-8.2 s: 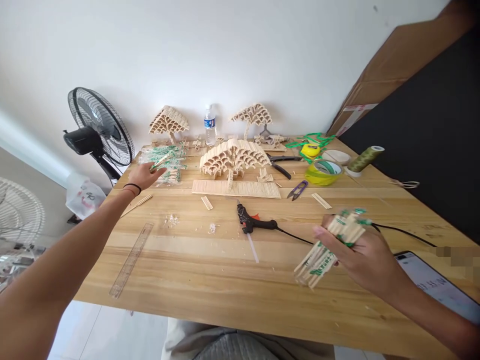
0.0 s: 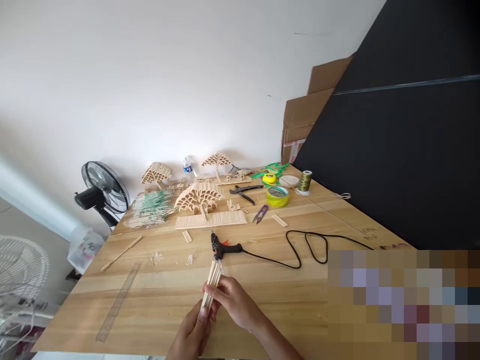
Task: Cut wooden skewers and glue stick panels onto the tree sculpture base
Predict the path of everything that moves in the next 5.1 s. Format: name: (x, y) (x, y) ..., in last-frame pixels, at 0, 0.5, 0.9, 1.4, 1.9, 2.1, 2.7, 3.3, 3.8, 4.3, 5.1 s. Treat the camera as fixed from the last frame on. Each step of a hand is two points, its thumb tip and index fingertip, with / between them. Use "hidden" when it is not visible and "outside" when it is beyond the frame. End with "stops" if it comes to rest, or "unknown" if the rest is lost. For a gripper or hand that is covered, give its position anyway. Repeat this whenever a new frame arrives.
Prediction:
bundle of wooden chopsticks: (211, 287) (193, 308) (152, 257) (146, 247) stops
single wooden chopstick: hidden hidden (191, 296) (198, 291) (205, 286) (216, 251) (227, 244) (216, 245) (214, 244) (208, 235) (236, 262)
wooden measuring stick with thick ends: (121, 253) (121, 253) (121, 253) (122, 255) (131, 256) (166, 268) (186, 264) (183, 263) (180, 260) (177, 257) (189, 290)
grey and black cutting pliers: (243, 192) (243, 192) (243, 192) (243, 192) (243, 192) (243, 192) (243, 192) (243, 192) (242, 192) (250, 182) (229, 242)
left hand: (209, 307)/(214, 322) (193, 323)/(198, 333) (150, 267)/(154, 272) (142, 245)/(142, 241) (148, 245)/(148, 246) (183, 262)/(186, 262) (204, 262)/(208, 268) (200, 256)/(200, 269) (197, 251)/(195, 265) (193, 246)/(194, 259) (207, 278)/(210, 294)
right hand: (204, 286)/(206, 296) (191, 309)/(194, 315) (194, 279)/(196, 284) unknown

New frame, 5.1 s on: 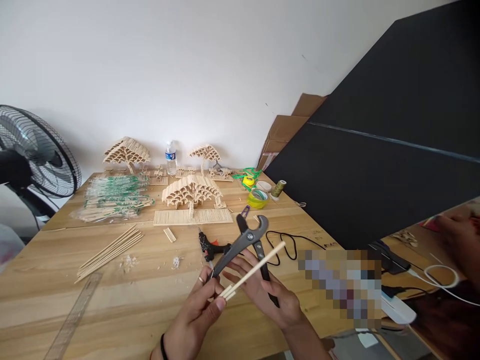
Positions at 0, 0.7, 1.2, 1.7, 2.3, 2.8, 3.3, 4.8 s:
single wooden chopstick: (253, 271) (217, 254) (234, 265) (223, 266) (197, 265) (195, 269) (196, 271) (208, 272)
wooden measuring stick with thick ends: (204, 316) (180, 315) (195, 314) (187, 320) (149, 308) (141, 304) (141, 304) (172, 314)
grey and black cutting pliers: (246, 250) (267, 256) (233, 286) (224, 291) (205, 284) (199, 301) (219, 272) (230, 266)
left hand: (223, 294)/(220, 311) (200, 286)/(202, 303) (214, 293)/(213, 313) (203, 297)/(204, 318) (171, 281)/(172, 280) (193, 276)/(194, 286) (191, 290)/(188, 303) (194, 295)/(195, 290)
right hand: (258, 278)/(232, 252) (254, 260)/(249, 257) (245, 294)/(227, 273) (236, 301)/(219, 281) (212, 293)/(213, 292) (209, 311)/(207, 304) (210, 287)/(209, 286) (213, 266)/(213, 272)

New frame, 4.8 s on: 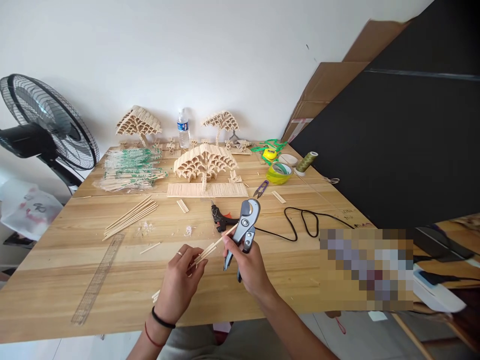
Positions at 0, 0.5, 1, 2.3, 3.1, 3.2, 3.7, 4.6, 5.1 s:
single wooden chopstick: (219, 240) (211, 235) (226, 250) hidden hidden hidden hidden hidden hidden
wooden measuring stick with thick ends: (185, 272) (183, 270) (190, 284) (180, 278) stops
grey and black cutting pliers: (242, 235) (243, 231) (229, 260) (210, 275) (250, 254) (252, 253) (257, 244) (243, 245) (236, 249)
single wooden chopstick: hidden hidden hidden hidden hidden hidden hidden (199, 238) (225, 257)
short cut wooden stick: hidden hidden hidden (179, 245) (145, 258) (146, 258) (154, 252) stops
short cut wooden stick: hidden hidden hidden hidden (149, 262) (150, 262) (154, 255) stops
left hand: (205, 259)/(206, 255) (202, 250)/(201, 255) (214, 264)/(213, 268) (187, 242)/(186, 249) (145, 261)/(145, 255) (144, 259)/(144, 250) (148, 246)/(147, 245) (191, 254)/(189, 257) (213, 272)/(212, 278)
right hand: (224, 235)/(224, 240) (232, 239)/(228, 241) (243, 266)/(228, 250) (225, 285)/(222, 278) (246, 259)/(256, 271) (247, 257)/(257, 270) (254, 250)/(262, 259) (231, 252)/(230, 252) (220, 252)/(219, 256)

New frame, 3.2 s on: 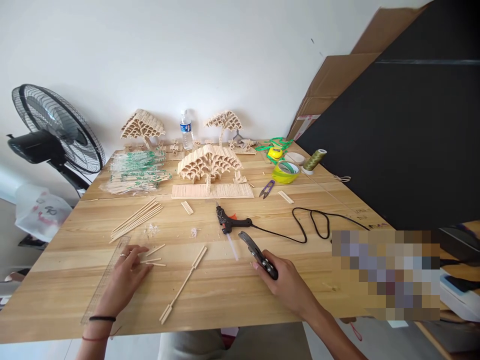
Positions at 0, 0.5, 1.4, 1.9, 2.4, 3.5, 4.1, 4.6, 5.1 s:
wooden measuring stick with thick ends: (184, 284) (184, 284) (184, 284) (184, 284) (191, 280) (191, 284) (189, 283) (184, 273) (184, 273)
grey and black cutting pliers: (259, 256) (264, 247) (250, 248) (242, 252) (257, 239) (233, 258) (223, 256) (214, 270) (206, 277)
single wooden chopstick: hidden hidden (204, 240) (231, 260) (238, 243) (231, 235) (222, 235) (216, 243) (184, 236)
left hand: (150, 262)/(149, 253) (153, 248)/(152, 248) (196, 257)/(195, 260) (219, 275)/(218, 282) (205, 271)/(207, 270) (209, 263)/(212, 266) (206, 256)/(210, 260) (215, 250)/(214, 259) (189, 248)/(189, 258)
right hand: (254, 260)/(265, 273) (261, 252)/(269, 262) (238, 255)/(237, 255) (226, 256)/(225, 259) (242, 235)/(241, 237) (242, 263)/(231, 248) (235, 264)/(234, 263) (227, 283)/(225, 277) (222, 289)/(219, 279)

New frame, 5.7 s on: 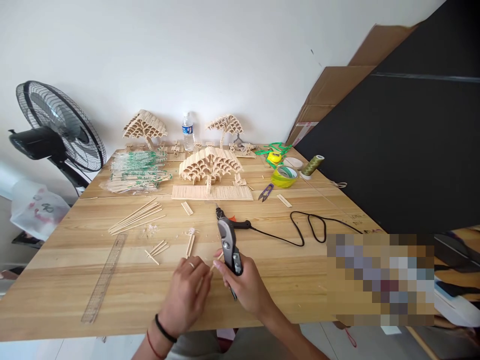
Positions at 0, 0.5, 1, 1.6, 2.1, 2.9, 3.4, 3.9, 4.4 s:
wooden measuring stick with thick ends: (185, 268) (185, 275) (197, 280) (184, 276) (193, 287) (193, 278) stops
grey and black cutting pliers: (229, 250) (251, 240) (243, 241) (244, 251) (229, 260) (212, 269) (217, 279) stops
single wooden chopstick: (215, 262) (229, 251) (222, 253) (214, 240) (225, 250) hidden hidden hidden hidden
short cut wooden stick: (152, 258) (152, 258) (152, 258) (152, 258) (152, 258) (152, 258) (145, 265) (140, 269) (150, 256)
short cut wooden stick: hidden hidden hidden hidden hidden (203, 252) (166, 257) (162, 264) (162, 264)
left hand: (206, 270)/(208, 281) (193, 260)/(192, 265) (213, 265)/(209, 267) (203, 257)/(202, 268) (214, 267)/(212, 278) (209, 248)/(206, 257) (164, 256)/(167, 261) (141, 269)/(145, 260) (144, 256)/(145, 256)
right hand: (215, 259)/(216, 263) (232, 241)/(231, 245) (224, 244)/(225, 249) (247, 257)/(239, 243) (240, 267)/(237, 264) (226, 281)/(224, 276) (227, 289)/(226, 286) stops

